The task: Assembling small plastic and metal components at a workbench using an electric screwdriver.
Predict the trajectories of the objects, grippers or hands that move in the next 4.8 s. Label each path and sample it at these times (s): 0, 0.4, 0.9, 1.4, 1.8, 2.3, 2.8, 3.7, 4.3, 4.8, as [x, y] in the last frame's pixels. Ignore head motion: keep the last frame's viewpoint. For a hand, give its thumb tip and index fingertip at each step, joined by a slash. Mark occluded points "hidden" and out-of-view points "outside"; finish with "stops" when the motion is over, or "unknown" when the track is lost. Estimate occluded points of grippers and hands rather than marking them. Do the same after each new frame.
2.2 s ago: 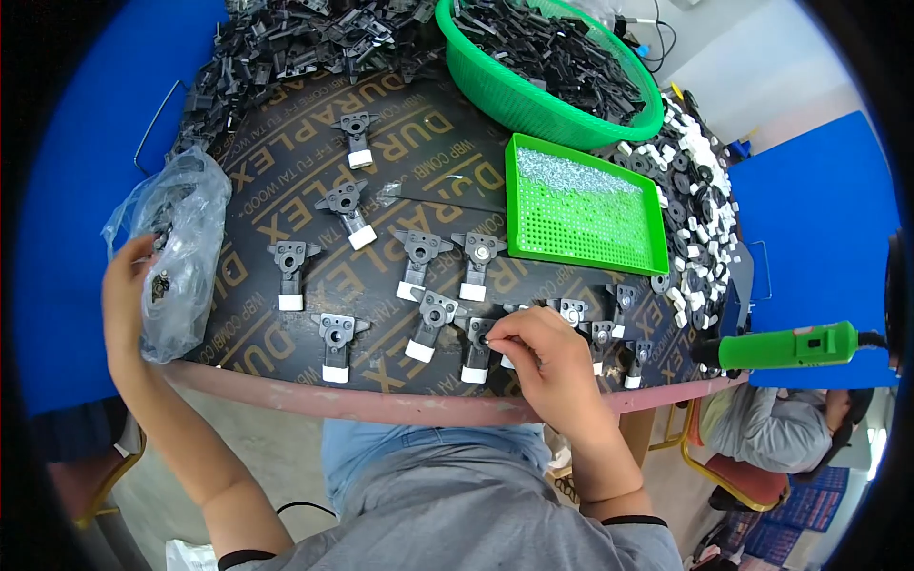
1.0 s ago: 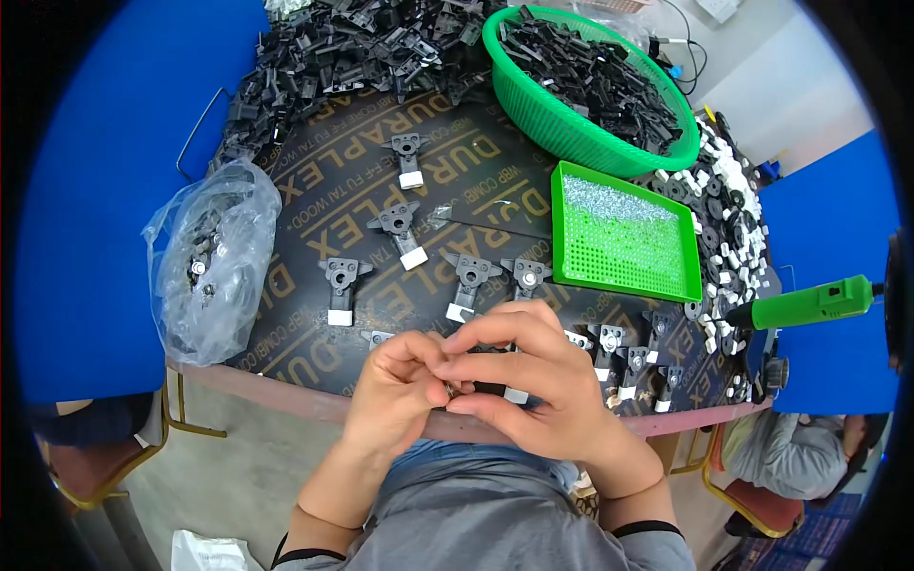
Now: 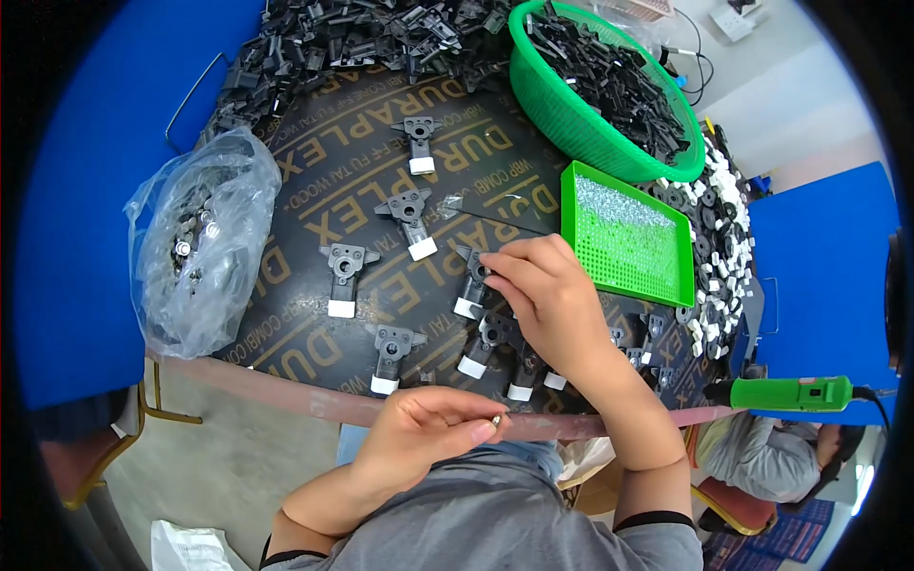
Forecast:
small metal bearing: [496, 420] [488, 412] [494, 333] hidden hidden hidden hidden [492, 334] stops
small metal bearing: hidden hidden [482, 417] [415, 394] [394, 343] hidden hidden hidden [393, 346] [393, 346]
small metal bearing: hidden hidden hidden hidden hidden hidden [364, 362] [431, 219] [408, 209] [408, 209]
small metal bearing: hidden hidden hidden hidden hidden hidden hidden [366, 342] [355, 359] [354, 298]
left hand: [483, 429]/[497, 407] [475, 419]/[489, 399] [467, 413]/[481, 407] [413, 397]/[399, 392] [186, 254]/[184, 236] [161, 225]/[159, 215] [362, 364]/[372, 348] [361, 349]/[382, 320] [357, 368]/[369, 335] [281, 331]/[281, 304]
right hand: [495, 283]/[488, 261] [505, 384]/[503, 352] [507, 336]/[510, 329] [426, 409]/[429, 391] [409, 343]/[409, 339] [394, 336]/[408, 329] [376, 379]/[359, 345] [432, 237]/[434, 208] [375, 384]/[344, 347] [365, 324]/[348, 293]

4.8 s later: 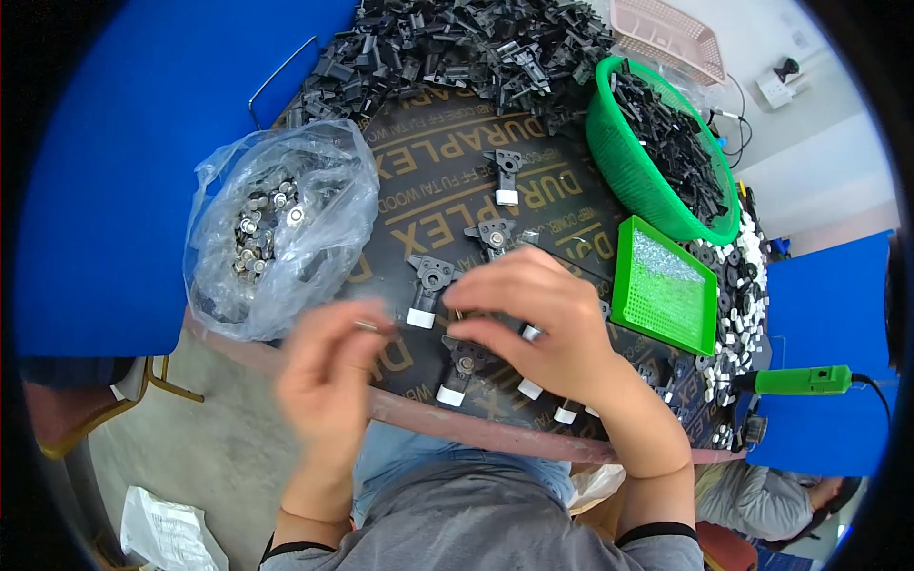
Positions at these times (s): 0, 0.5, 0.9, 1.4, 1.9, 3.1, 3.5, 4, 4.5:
small metal bearing: [457, 314] [436, 280] stops
handful of black plastic discs: hidden hidden hidden hidden hidden [667, 369] [670, 379] [670, 387] [672, 390]
left hand: [365, 334]/[370, 307] [232, 239]/[234, 206] [223, 260]/[227, 219] [488, 362]/[505, 343] [624, 427]/[650, 411] [670, 334]/[683, 344] [674, 345]/[686, 356] [676, 354]/[688, 365] [678, 360]/[690, 369]
right hand: [457, 339]/[450, 308] [444, 297]/[443, 261] outside [699, 342]/[717, 302] [688, 321]/[696, 293] [721, 273]/[732, 261] [724, 287]/[728, 272] [708, 298]/[710, 271] [732, 303]/[744, 282]

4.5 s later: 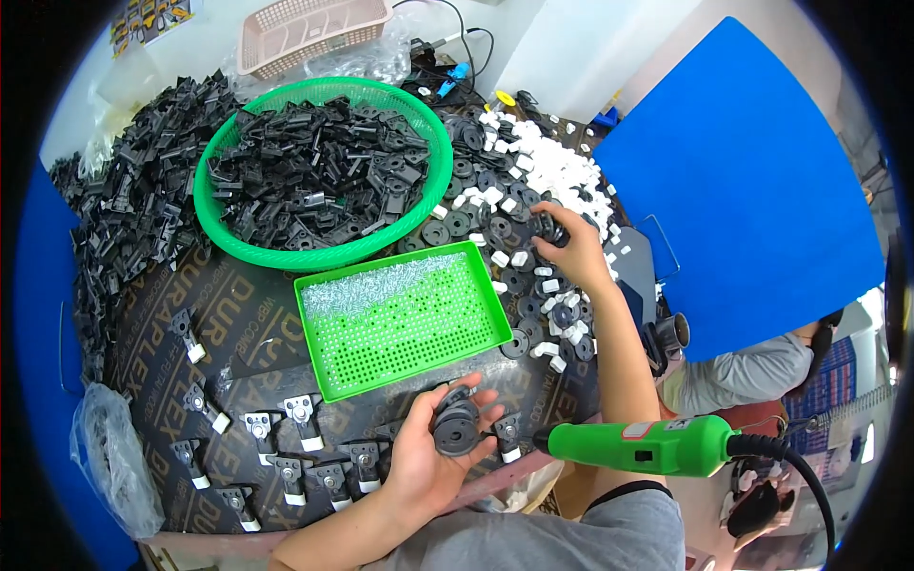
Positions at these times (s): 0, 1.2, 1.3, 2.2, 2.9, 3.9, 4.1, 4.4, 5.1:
handful of black plastic discs: [456, 424] [506, 483] [502, 473] [486, 481] [473, 498] [482, 520] [483, 519] [484, 519] [454, 513]
black plastic disc: hidden hidden hidden [516, 471] [548, 415] [550, 418] [538, 435] [509, 430] [507, 430]
black plastic disc: hidden hidden hidden hidden [489, 485] [499, 510] [499, 510] [500, 510] [474, 499]
left hand: [441, 391]/[478, 381] [487, 431]/[523, 423] [480, 423]/[515, 413] [468, 437]/[502, 430] [450, 453]/[490, 449] [476, 480]/[506, 479] [478, 481]/[508, 480] [479, 482]/[508, 481] [442, 469]/[482, 472]
right hand: [538, 242]/[538, 210] [528, 489]/[501, 472] [526, 480]/[495, 459] [520, 496]/[527, 471] [561, 430]/[562, 426] [545, 437]/[553, 401] [529, 452]/[544, 413] [500, 448]/[520, 412] [482, 528]/[477, 476]

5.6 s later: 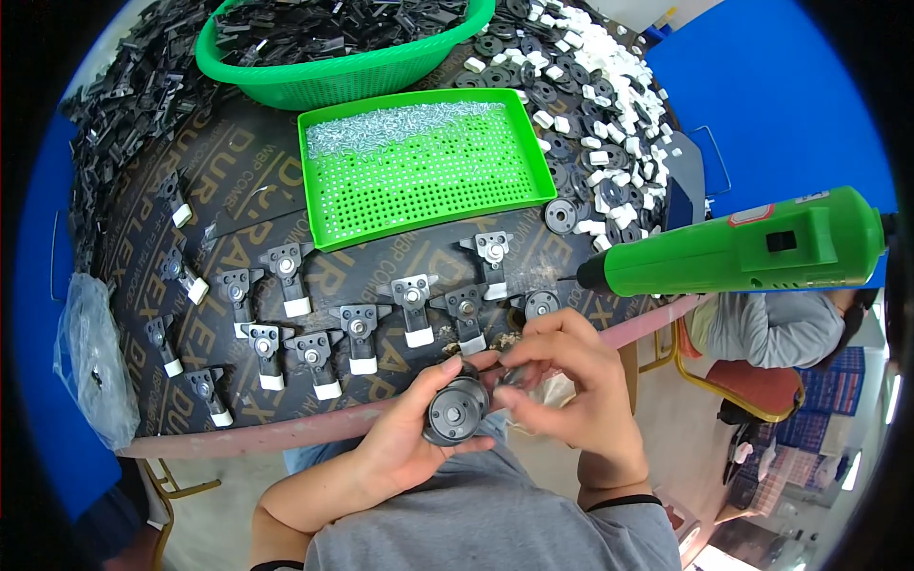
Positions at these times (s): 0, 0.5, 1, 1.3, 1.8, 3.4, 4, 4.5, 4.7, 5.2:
handful of black plastic discs: [454, 411] [438, 421] [438, 420] [441, 417] [440, 418] [441, 400] [440, 398] [431, 399] [430, 400] [438, 403]
black plastic disc: [510, 378] [472, 309] [465, 302] [470, 309] stops
black plastic disc: hidden hidden hidden hidden hidden [500, 250] [496, 251] [498, 246] [506, 241] [510, 273]
left hand: [448, 358]/[490, 364] [433, 374]/[477, 370] [436, 375]/[482, 373] [439, 372]/[483, 372] [437, 372]/[481, 370] [437, 361]/[480, 354] [435, 355]/[478, 355] [424, 361]/[472, 345] [424, 362]/[470, 350] [434, 365]/[477, 354]
right hand: [500, 397]/[507, 359] [487, 294]/[494, 289] [477, 341]/[477, 274] [474, 344]/[464, 284] [476, 345]/[459, 287] [473, 266]/[514, 228] [501, 280]/[502, 235] [499, 271]/[504, 221] [506, 269]/[512, 213] [508, 309]/[519, 253]

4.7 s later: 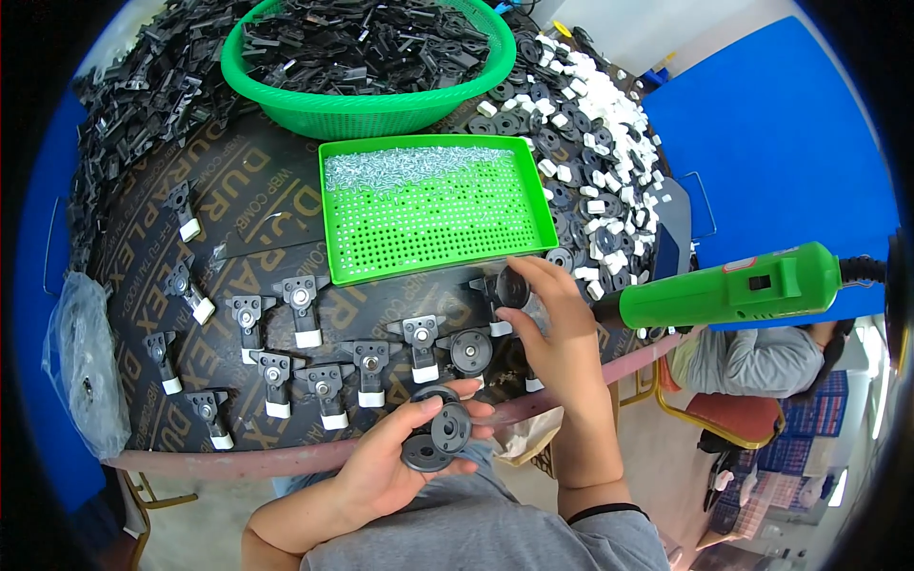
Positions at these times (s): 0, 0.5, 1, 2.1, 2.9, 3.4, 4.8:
handful of black plastic discs: [434, 433] [442, 435] [442, 432] [409, 436] [405, 450] [409, 456] [411, 455]
black plastic disc: [511, 288] [514, 317] [509, 295] [497, 291] stops
black plastic disc: hidden hidden hidden [432, 419] [445, 423] [448, 418] [426, 339]
left hand: [432, 398]/[472, 386] [441, 400]/[477, 390] [444, 399]/[480, 389] [400, 397]/[439, 388] [431, 430]/[445, 418] [439, 437]/[449, 432] [420, 431]/[458, 432]
right hand: [507, 312]/[517, 261] [507, 349]/[521, 299] [504, 324]/[516, 273] [430, 451]/[419, 390] [455, 415]/[453, 392] [459, 448]/[434, 395] [422, 372]/[430, 316]

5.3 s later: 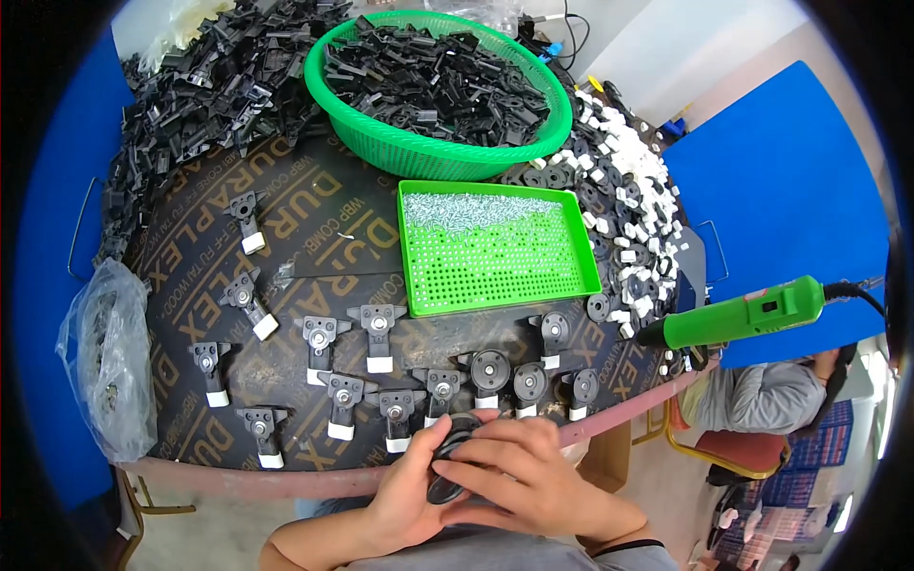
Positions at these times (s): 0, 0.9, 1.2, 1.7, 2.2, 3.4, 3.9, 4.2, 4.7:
handful of black plastic discs: [451, 460] [418, 472] [415, 491] [430, 488] [394, 480] [406, 496] [430, 525] [399, 513] [402, 513]
black plastic disc: hidden [461, 455] [458, 476] [447, 386] stops
black plastic disc: hidden hidden hidden hidden [401, 463] [420, 464] [421, 416] [444, 426] [430, 452]
left hand: [441, 421]/[493, 419] [437, 470]/[449, 447] [458, 487]/[458, 470] [434, 476]/[461, 466] [395, 471]/[416, 458] [407, 470]/[434, 454] [442, 494]/[479, 494] [421, 512]/[390, 439] [426, 513]/[408, 467]
right hand: [460, 515]/[443, 466] [467, 473]/[448, 431] [472, 499]/[464, 461] [473, 413]/[449, 368] [478, 405]/[440, 367] [430, 495]/[448, 474] [427, 404]/[429, 390] [451, 401]/[454, 402] [443, 442]/[439, 438]

